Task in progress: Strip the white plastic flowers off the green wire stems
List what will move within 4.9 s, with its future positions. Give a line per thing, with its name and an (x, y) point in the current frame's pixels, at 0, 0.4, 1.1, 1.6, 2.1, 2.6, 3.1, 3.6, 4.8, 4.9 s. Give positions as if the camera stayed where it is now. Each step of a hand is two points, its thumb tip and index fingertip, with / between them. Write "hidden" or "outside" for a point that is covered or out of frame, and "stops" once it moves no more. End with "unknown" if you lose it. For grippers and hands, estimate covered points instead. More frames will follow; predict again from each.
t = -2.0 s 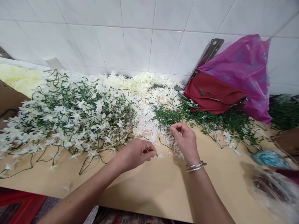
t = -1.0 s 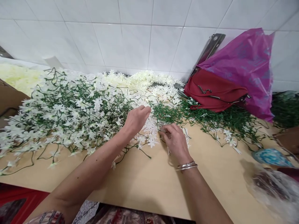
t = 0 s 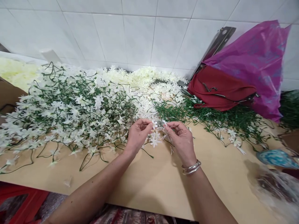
small white plastic flower: (164, 124) (163, 126) (161, 127) (161, 128) (166, 127) (164, 127) (162, 126) (165, 130) (172, 125) (171, 124)
left hand: (154, 123)/(152, 124) (155, 122)/(151, 123) (161, 127)/(159, 128) (162, 128)/(161, 129) (158, 126)/(159, 126) (164, 132)/(164, 129) (161, 128)/(160, 129) (161, 132)/(163, 132) (152, 141)/(155, 139) (153, 141)/(153, 142)
right hand: (165, 126)/(166, 125) (167, 126)/(167, 126) (160, 130)/(166, 128) (162, 128)/(161, 127) (168, 125)/(169, 126) (164, 127)/(166, 128) (162, 128)/(163, 129) (163, 130)/(168, 130) (170, 125)/(172, 125) (169, 125)/(171, 125)

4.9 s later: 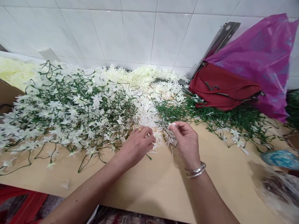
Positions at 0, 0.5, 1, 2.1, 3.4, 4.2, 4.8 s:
small white plastic flower: (172, 124) (171, 125) (170, 125) (162, 128) (163, 129) (165, 130) (167, 134)
white star-shaped petal piece: hidden (153, 141) (147, 137) (160, 129) (163, 129) (164, 130) (167, 134)
left hand: (153, 142)/(154, 143) (154, 143)/(154, 139) (148, 136)/(150, 136) (161, 128)/(162, 126) (161, 131)/(166, 128) (162, 132)/(164, 129) (163, 138)/(166, 134)
right hand: (170, 125)/(173, 125) (168, 126)/(171, 126) (168, 126)/(171, 126) (162, 129)/(163, 130) (164, 128)/(165, 128) (166, 132)/(166, 132) (169, 134)/(168, 133)

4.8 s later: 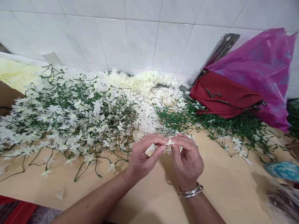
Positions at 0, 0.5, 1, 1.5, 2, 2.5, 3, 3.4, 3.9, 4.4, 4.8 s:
small white plastic flower: (170, 143) (162, 139) (160, 139) (157, 139) (163, 139) (163, 139) (159, 140) (160, 139) (181, 130) stops
white star-shaped petal piece: (169, 143) (161, 140) (159, 139) (154, 139) (151, 135) (153, 148) (159, 140) (160, 139) (181, 130) stops
left hand: (165, 147)/(168, 143) (160, 140)/(159, 142) (159, 135)/(154, 140) (154, 133)/(150, 141) (149, 129)/(146, 137) (155, 138)/(151, 143) (158, 141)/(159, 139) (157, 142)/(154, 136) (159, 127)/(162, 126) (160, 123)/(159, 125) (154, 108)/(155, 108)
right hand: (171, 143)/(170, 142) (165, 141)/(164, 140) (164, 141)/(162, 141) (161, 140)/(162, 142) (167, 138)/(168, 140) (166, 138)/(168, 140) (160, 141)/(162, 139) (160, 140)/(162, 141) (180, 131)/(184, 132) stops

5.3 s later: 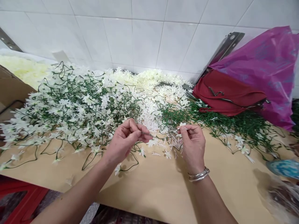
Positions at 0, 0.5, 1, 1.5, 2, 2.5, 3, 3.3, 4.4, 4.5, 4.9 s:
bent green wire stem: (135, 161) (161, 174) (150, 139) (153, 141) (154, 142) (154, 142) (155, 141) (156, 139) (158, 134) (162, 136) (159, 141)
small white plastic flower: (182, 125) (166, 131) (166, 141) (165, 140) (162, 141) (162, 142) (163, 142) (162, 142) (174, 137) (181, 134) (173, 137)
left hand: (143, 129)/(136, 134) (166, 171)/(164, 171) (157, 137)/(158, 137) (159, 141)/(163, 140) (158, 142)/(159, 145) (158, 142)/(160, 145) (159, 143)/(161, 144) (159, 142)/(158, 142) (151, 134)/(153, 128) (141, 127)/(143, 121) (152, 136)/(154, 134)
right hand: (181, 126)/(183, 128) (165, 132)/(167, 132) (165, 141)/(166, 141) (165, 139)/(165, 140) (160, 140)/(162, 142) (161, 142)/(162, 142) (161, 142)/(161, 137) (163, 142)/(162, 140) (174, 136)/(175, 139) (180, 134)/(182, 136) (171, 137)/(175, 139)

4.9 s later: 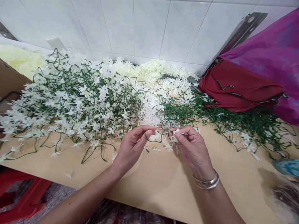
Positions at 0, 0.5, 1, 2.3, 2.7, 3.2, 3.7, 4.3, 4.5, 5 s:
bent green wire stem: (161, 137) (160, 149) (156, 161) (156, 162) (165, 161) (162, 168) (159, 155) (156, 141) (157, 138) (158, 145)
small white plastic flower: (176, 133) (171, 137) (168, 150) (169, 160) (183, 185) (154, 186) (154, 171) (154, 157) stops
small white plastic flower: hidden hidden hidden (172, 148) (172, 148) (172, 148) (174, 148) (167, 130) stops
left hand: (153, 132)/(156, 130) (147, 135)/(160, 142) (151, 164)/(154, 159) (157, 162)/(162, 160) (157, 143)/(153, 144) (170, 149)/(168, 151) (170, 146)/(172, 145) (165, 129)/(162, 132) (166, 130)/(164, 132) (170, 129)/(163, 130)
right hand: (174, 133)/(178, 135) (171, 138)/(177, 140) (171, 141)/(169, 139) (172, 135)/(171, 138) (173, 132)/(170, 130) (179, 129)/(183, 130) (182, 128)/(182, 126) (170, 133)/(172, 136) (170, 133)/(174, 137) (170, 133)/(174, 135)

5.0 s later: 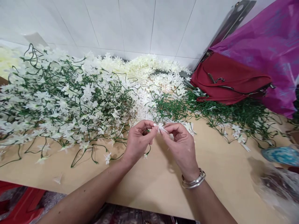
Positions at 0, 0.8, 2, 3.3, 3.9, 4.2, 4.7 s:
bent green wire stem: (149, 143) (149, 133) (154, 147) (148, 151) (150, 153) stops
small white plastic flower: (145, 156) hidden (152, 169) (141, 168) (148, 170) (148, 176) (145, 170)
small white plastic flower: (160, 127) (161, 128) (169, 127) (162, 136) (157, 139) (156, 140) (159, 139)
left hand: (160, 126)/(155, 128) (158, 130)/(159, 129) (156, 130)/(163, 132) (157, 137)/(157, 141) (155, 139)/(154, 144) (156, 140)/(154, 146) (157, 138)/(157, 142)
right hand: (161, 130)/(165, 131) (159, 129)/(160, 133) (169, 128)/(174, 125) (162, 135)/(163, 137) (157, 137)/(161, 143) (156, 138)/(159, 143) (160, 136)/(157, 134)

